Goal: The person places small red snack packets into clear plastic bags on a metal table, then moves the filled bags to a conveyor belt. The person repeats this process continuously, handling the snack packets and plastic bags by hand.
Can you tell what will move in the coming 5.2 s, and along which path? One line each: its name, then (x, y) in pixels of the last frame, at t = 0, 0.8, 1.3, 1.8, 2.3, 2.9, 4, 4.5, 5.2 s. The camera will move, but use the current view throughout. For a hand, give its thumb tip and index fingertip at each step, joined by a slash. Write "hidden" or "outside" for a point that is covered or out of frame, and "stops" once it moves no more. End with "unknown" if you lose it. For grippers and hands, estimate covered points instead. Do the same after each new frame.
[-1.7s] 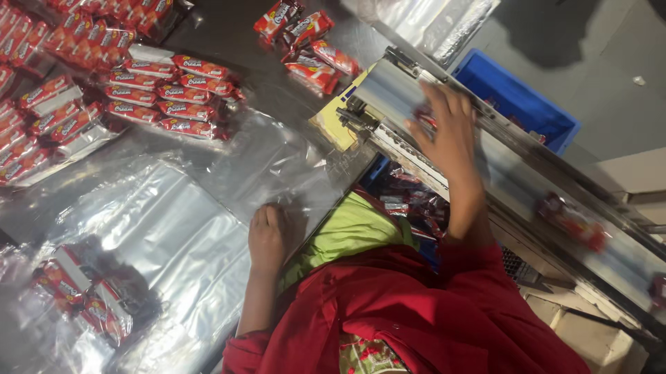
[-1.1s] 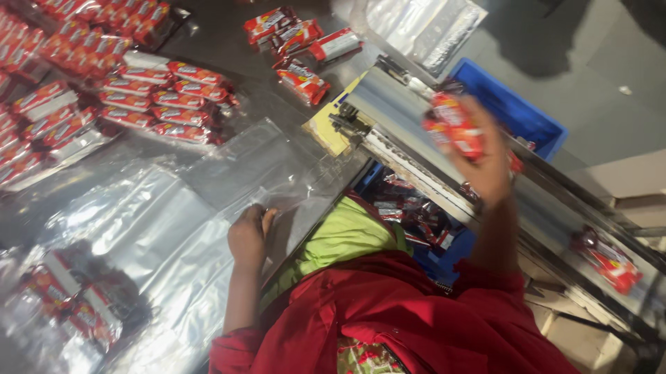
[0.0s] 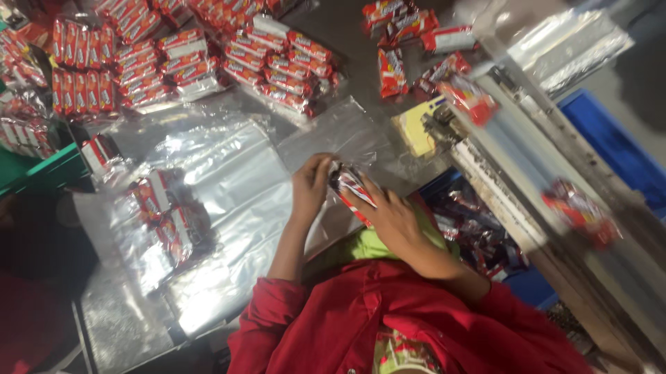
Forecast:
clear plastic bag: (333, 161) (353, 155) (357, 156) (346, 162) (350, 156) (340, 156) (335, 147) (336, 150) (272, 75)
bunch of red snack packets: (354, 192) (350, 158) (356, 158) (352, 141) (352, 140) (345, 139) (322, 124) (321, 126) (249, 54)
bunch of red snack packets: hidden hidden (545, 140) (344, 183) (320, 163) (316, 162) (301, 155) (302, 159) (238, 85)
bunch of red snack packets: hidden hidden hidden hidden (476, 105) (506, 158) (358, 162) (362, 154) (298, 66)
bunch of red snack packets: hidden hidden hidden hidden hidden hidden (518, 121) (373, 204) (285, 100)
left hand: (341, 166)/(346, 162) (354, 204)/(338, 197) (358, 201)/(345, 193) (362, 219)/(358, 218) (350, 205)/(349, 200) (341, 181)/(342, 181) (354, 197)/(336, 180) (349, 197)/(348, 198) (343, 211)/(334, 196)
right hand: (373, 213)/(358, 187) (430, 153)/(443, 134) (522, 170)/(539, 121) (355, 214)/(355, 191) (474, 128)/(494, 94) (488, 202)/(517, 147) (497, 147)/(523, 103) (380, 211)/(375, 196) (311, 92)/(304, 81)

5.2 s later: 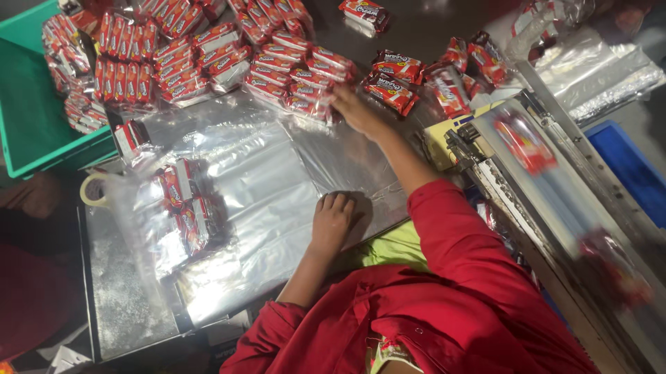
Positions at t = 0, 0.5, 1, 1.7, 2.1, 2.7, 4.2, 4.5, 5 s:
clear plastic bag: (349, 171) (367, 163) (369, 169) (351, 162) (376, 160) (379, 162) (369, 169) (382, 167) (373, 161)
bunch of red snack packets: hidden (474, 96) (546, 121) (360, 189) (387, 167) (384, 160) (379, 152) (398, 157) (386, 147)
bunch of red snack packets: hidden hidden hidden hidden hidden (557, 166) (340, 176) (356, 164) (347, 163)
bunch of red snack packets: hidden hidden hidden hidden hidden hidden hidden (511, 120) (582, 147)
left hand: (359, 213)/(351, 198) (356, 198)/(354, 191) (355, 202)/(357, 192) (358, 196)/(361, 187) (385, 220)/(366, 197) (379, 205)/(369, 196) (379, 209)/(381, 201) (377, 205)/(391, 186) (386, 192)/(391, 178)
right hand: (335, 96)/(329, 85) (479, 117)/(491, 84) (516, 151)/(560, 101) (377, 211)/(366, 197) (385, 194)/(396, 169) (549, 189)/(572, 147) (378, 234)/(375, 211) (503, 144)/(513, 112) (546, 179)/(598, 125)

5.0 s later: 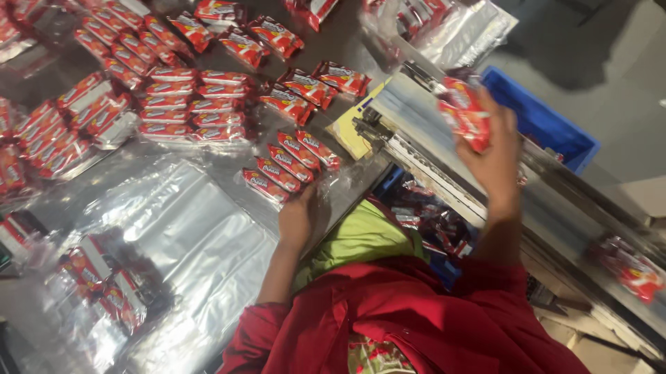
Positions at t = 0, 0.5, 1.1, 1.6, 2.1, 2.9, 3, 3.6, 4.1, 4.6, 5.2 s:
clear plastic bag: (297, 171) (286, 174) (265, 183) (270, 178) (268, 179) (192, 233) (207, 218) (240, 175) (216, 90) (222, 67) (222, 67)
clear plastic bag: hidden hidden hidden hidden hidden hidden hidden hidden (205, 245) (231, 205) (278, 180)
bunch of red snack packets: (305, 155) (290, 152) (255, 161) (255, 158) (254, 158) (191, 187) (208, 176) (226, 143) (207, 56) (210, 38) (210, 38)
bunch of red snack packets: (272, 181) (260, 181) (240, 200) (244, 190) (237, 193) (163, 228) (182, 214) (202, 180) (180, 85) (184, 61) (184, 61)
bunch of red snack packets: (464, 112) (335, 219) (319, 189) (300, 182) (305, 187) (246, 210) (260, 203) (285, 168) (248, 84) (250, 66) (250, 66)
bunch of red snack packets: hidden hidden hidden hidden (405, 106) (282, 224) (286, 228) (264, 202) (225, 112) (228, 97) (228, 97)
left hand: (317, 198)/(319, 183) (318, 198)/(323, 193) (336, 211)/(331, 200) (318, 217)/(299, 213) (312, 218)/(297, 212) (298, 230)/(294, 222) (291, 226)/(283, 219) (323, 234)/(315, 229) (246, 296)/(242, 283) (245, 254)/(240, 243) (282, 214)/(279, 198)
right hand: (447, 147)/(469, 90) (343, 224)/(344, 185) (328, 204)/(330, 199) (319, 203)/(325, 188) (409, 121)/(422, 80) (332, 217)/(325, 207) (331, 214)/(323, 201) (323, 196)/(326, 176) (272, 125)/(271, 94) (358, 200)/(348, 180) (414, 139)/(423, 86)

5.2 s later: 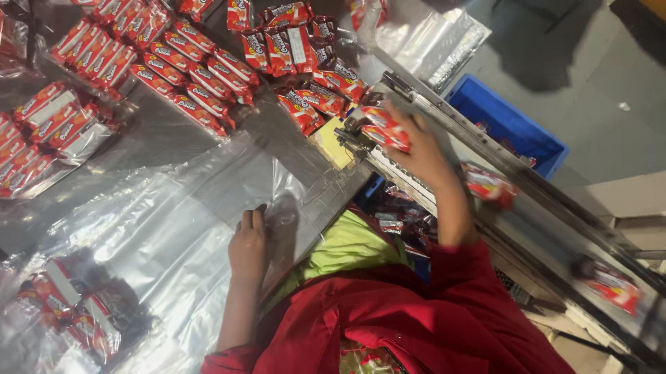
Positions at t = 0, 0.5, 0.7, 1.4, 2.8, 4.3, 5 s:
clear plastic bag: (260, 192) (257, 182) (263, 190) (265, 195) (268, 191) (276, 186) (269, 185)
bunch of red snack packets: (385, 129) (320, 182) (294, 211) (265, 190) (262, 164) (269, 162) (249, 160)
bunch of red snack packets: hidden hidden hidden hidden hidden (301, 124) (303, 191)
left hand: (265, 227)/(262, 211) (291, 212)/(293, 199) (265, 199)/(267, 192) (291, 229)/(273, 223) (287, 229)/(282, 224) (288, 222)/(284, 218) (313, 233)/(312, 224)
right hand: (396, 150)/(404, 99) (329, 211)/(344, 146) (307, 235)/(294, 202) (303, 254)/(297, 220) (327, 238)/(317, 233) (314, 144)/(313, 106) (317, 195)/(313, 181)

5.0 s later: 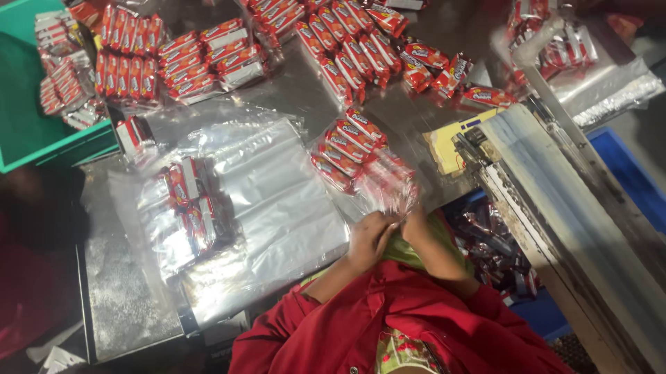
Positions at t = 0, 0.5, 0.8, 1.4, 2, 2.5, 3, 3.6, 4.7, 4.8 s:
clear plastic bag: (364, 166) (368, 170) (366, 170) (366, 172) (362, 168) (361, 168) (355, 156) (293, 66) (294, 51) (294, 51)
clear plastic bag: hidden hidden hidden hidden hidden hidden hidden (349, 170) (356, 145) (354, 149)
bunch of red snack packets: (354, 138) (362, 142) (361, 140) (359, 142) (355, 139) (356, 138) (342, 125) (298, 36) (305, 20) (305, 20)
bunch of red snack packets: (333, 168) (336, 166) (336, 164) (333, 166) (329, 164) (329, 160) (319, 151) (270, 40) (275, 23) (275, 23)
bunch of red snack packets: (387, 184) (388, 193) (386, 192) (386, 193) (383, 190) (382, 186) (380, 161) (310, 77) (308, 66) (308, 66)
bunch of red snack packets: (487, 98) (525, 86) (493, 62) (464, 94) (419, 116) (400, 238) (362, 188) (278, 99) (273, 79) (273, 79)
bunch of red snack packets: hidden hidden hidden hidden (443, 63) (443, 63) (443, 63) (443, 63) (411, 19) outside
left hand: (390, 224)/(393, 215) (384, 224)/(364, 208) (383, 223)/(364, 208) (381, 223)/(363, 209) (381, 220)/(363, 205) (362, 204)/(360, 201) (369, 220)/(365, 212) (357, 237)/(358, 214) (394, 222)/(385, 197) (390, 222)/(383, 200)
right hand: (400, 193)/(399, 179) (472, 126)/(482, 89) (481, 73)/(497, 48) (440, 104)/(462, 74) (407, 138)/(417, 106) (431, 238)/(409, 213) (383, 212)/(393, 188) (317, 107)/(318, 93) (399, 44)/outside (399, 15)/outside

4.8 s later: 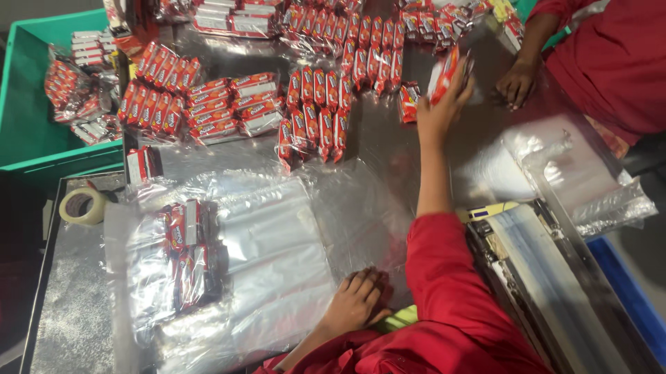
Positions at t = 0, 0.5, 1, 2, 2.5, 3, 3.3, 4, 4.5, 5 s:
clear plastic bag: (359, 223) (361, 229) (359, 240) (394, 232) (361, 240) (362, 238) (376, 238) (365, 240) (369, 234) (372, 234)
bunch of red snack packets: (442, 77) (410, 129) (455, 277) (388, 259) (375, 254) (378, 254) (391, 223) (376, 223) (376, 218) (369, 214)
bunch of red snack packets: hidden hidden hidden hidden (513, 241) (449, 303) (370, 254) (335, 237) (339, 231) (341, 241)
bunch of red snack packets: hidden hidden hidden hidden hidden hidden hidden (524, 241) (461, 315) (395, 257)
left hand: (387, 309)/(382, 283) (368, 304)/(368, 289) (359, 287)/(351, 285) (350, 285)/(353, 276) (368, 292)/(355, 284) (361, 273)/(355, 275) (377, 308)/(380, 308) (373, 301)/(358, 281) (360, 261)/(360, 266) (393, 304)/(383, 286)
right hand: (419, 99)/(456, 66) (395, 152)/(415, 116) (440, 291)/(485, 261) (390, 270)/(387, 263) (485, 255)/(502, 235) (459, 335)/(460, 292) (375, 286)/(371, 271) (511, 261)/(531, 226) (474, 349)/(475, 286) (383, 273)/(389, 258)

